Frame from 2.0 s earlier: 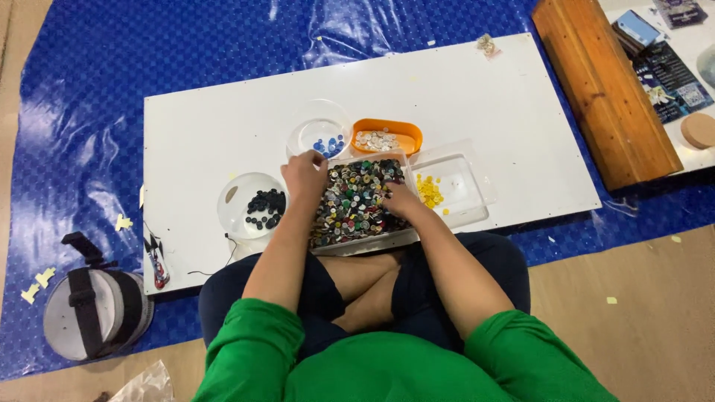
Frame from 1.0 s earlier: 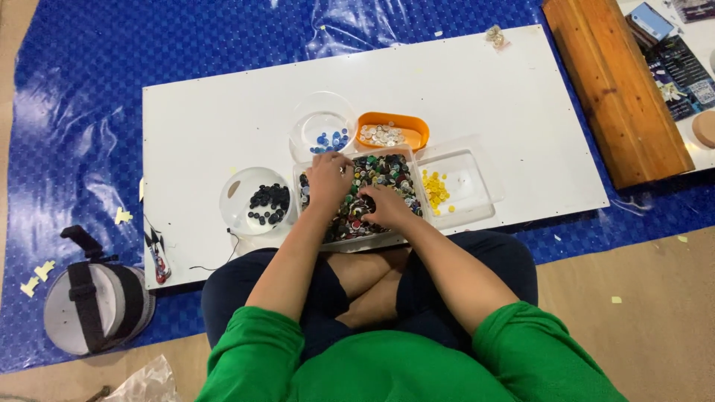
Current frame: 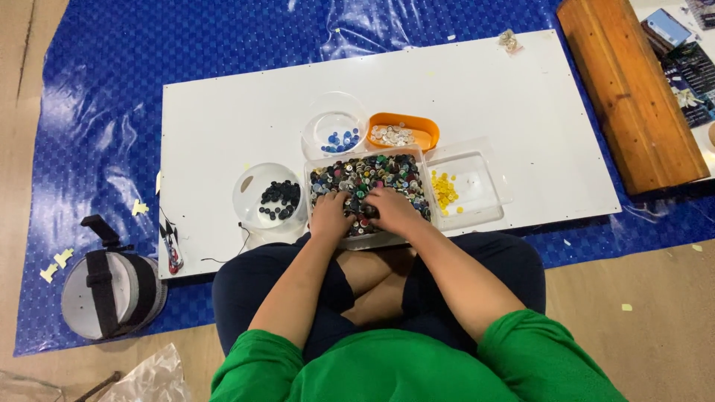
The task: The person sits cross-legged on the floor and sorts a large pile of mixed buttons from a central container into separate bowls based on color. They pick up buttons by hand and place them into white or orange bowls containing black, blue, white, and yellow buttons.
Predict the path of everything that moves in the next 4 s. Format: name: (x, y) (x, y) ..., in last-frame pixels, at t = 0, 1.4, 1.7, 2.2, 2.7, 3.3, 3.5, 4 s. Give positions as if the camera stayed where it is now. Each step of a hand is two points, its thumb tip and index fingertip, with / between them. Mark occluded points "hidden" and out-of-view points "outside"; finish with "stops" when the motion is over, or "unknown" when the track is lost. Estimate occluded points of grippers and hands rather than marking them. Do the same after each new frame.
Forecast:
small yellow button: hidden hidden (374, 206) (440, 175) hidden hidden hidden hidden
left hand: (353, 216)/(347, 196) (350, 206)/(350, 203) (359, 212)/(357, 201) (368, 225)/(353, 188) (356, 211)/(352, 196) (365, 219)/(351, 187) (357, 210)/(359, 189) (353, 200)/(361, 185)
right hand: (370, 219)/(367, 204) (372, 216)/(374, 214) (373, 206)/(376, 209) (437, 178)/(441, 177) (398, 200)/(403, 183) (369, 225)/(361, 195) (370, 218)/(365, 201) (393, 194)/(387, 189)

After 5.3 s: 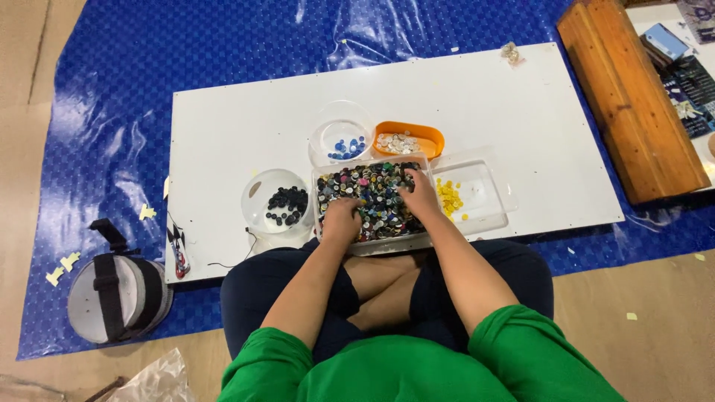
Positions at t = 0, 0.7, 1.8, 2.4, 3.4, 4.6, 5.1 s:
small white button: hidden hidden hidden hidden hidden (386, 186) (397, 163)
left hand: (356, 212)/(362, 205) (354, 210)/(342, 190) (358, 210)/(348, 194) (360, 213)/(351, 193) (356, 210)/(355, 192) (354, 209)/(353, 196) (373, 228)/(367, 190)
right hand: (398, 187)/(405, 171) (365, 214)/(359, 196) (374, 198)/(378, 171) (394, 192)/(389, 173) (386, 190)/(384, 184) (391, 182)/(391, 182) (399, 160)/(403, 164)

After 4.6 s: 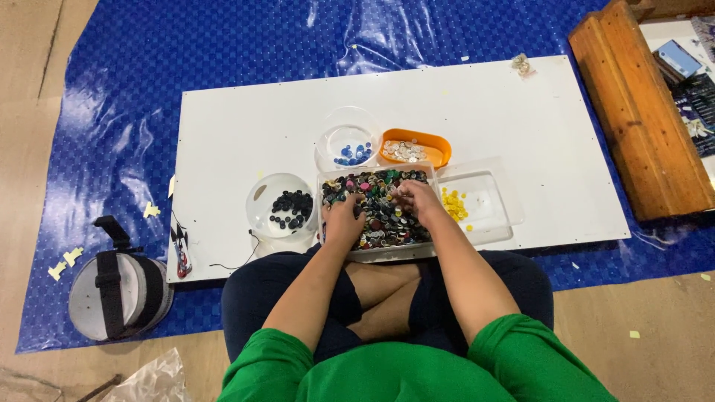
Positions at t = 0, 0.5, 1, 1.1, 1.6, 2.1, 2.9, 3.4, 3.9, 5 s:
small white button: (394, 192) (407, 169) (414, 161) hidden hidden hidden hidden hidden hidden hidden
small black button: hidden hidden hidden hidden hidden hidden (323, 206) (302, 203) hidden hidden
left hand: (362, 213)/(361, 201) (381, 233)/(375, 195) (371, 226)/(371, 201) (370, 222)/(370, 205) (374, 214)/(375, 199) (385, 212)/(387, 207) (324, 202)/(324, 195) (302, 206)/(303, 202) (301, 205)/(303, 200) (356, 194)/(358, 192)
right hand: (400, 188)/(400, 187) (409, 166)/(412, 170) (428, 145)/(426, 155) (425, 149)/(426, 154) (407, 227)/(408, 201) (402, 230)/(402, 217) (386, 232)/(394, 200) (385, 226)/(380, 204) (390, 221)/(387, 214) (388, 220)/(386, 216)

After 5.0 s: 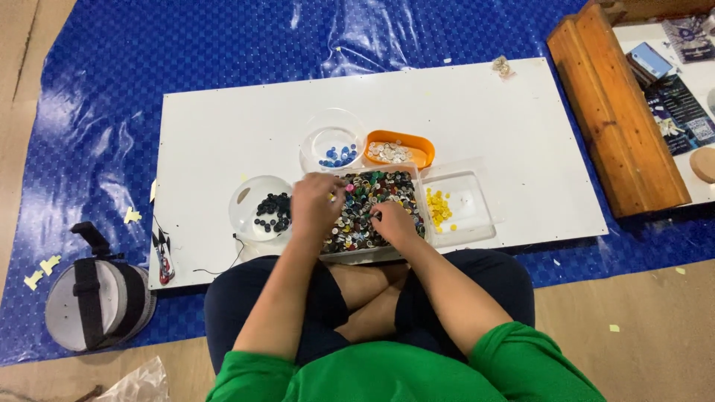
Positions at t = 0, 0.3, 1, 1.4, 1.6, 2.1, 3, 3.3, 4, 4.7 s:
left hand: (341, 190)/(344, 189) (285, 215)/(281, 216) (298, 200)/(296, 201) (304, 202)/(299, 206) (297, 199)/(296, 205) (345, 209)/(345, 205) (327, 193)/(338, 193) (338, 196)/(345, 195) (355, 217)/(356, 215) (357, 233)/(357, 230)
right hand: (374, 216)/(372, 213) (375, 217)/(381, 198) (366, 234)/(360, 214) (381, 218)/(377, 212) (384, 211)/(380, 207) (347, 237)/(342, 223) (346, 236)/(340, 227) (332, 252)/(333, 245) (395, 215)/(383, 208) (399, 215)/(400, 211)

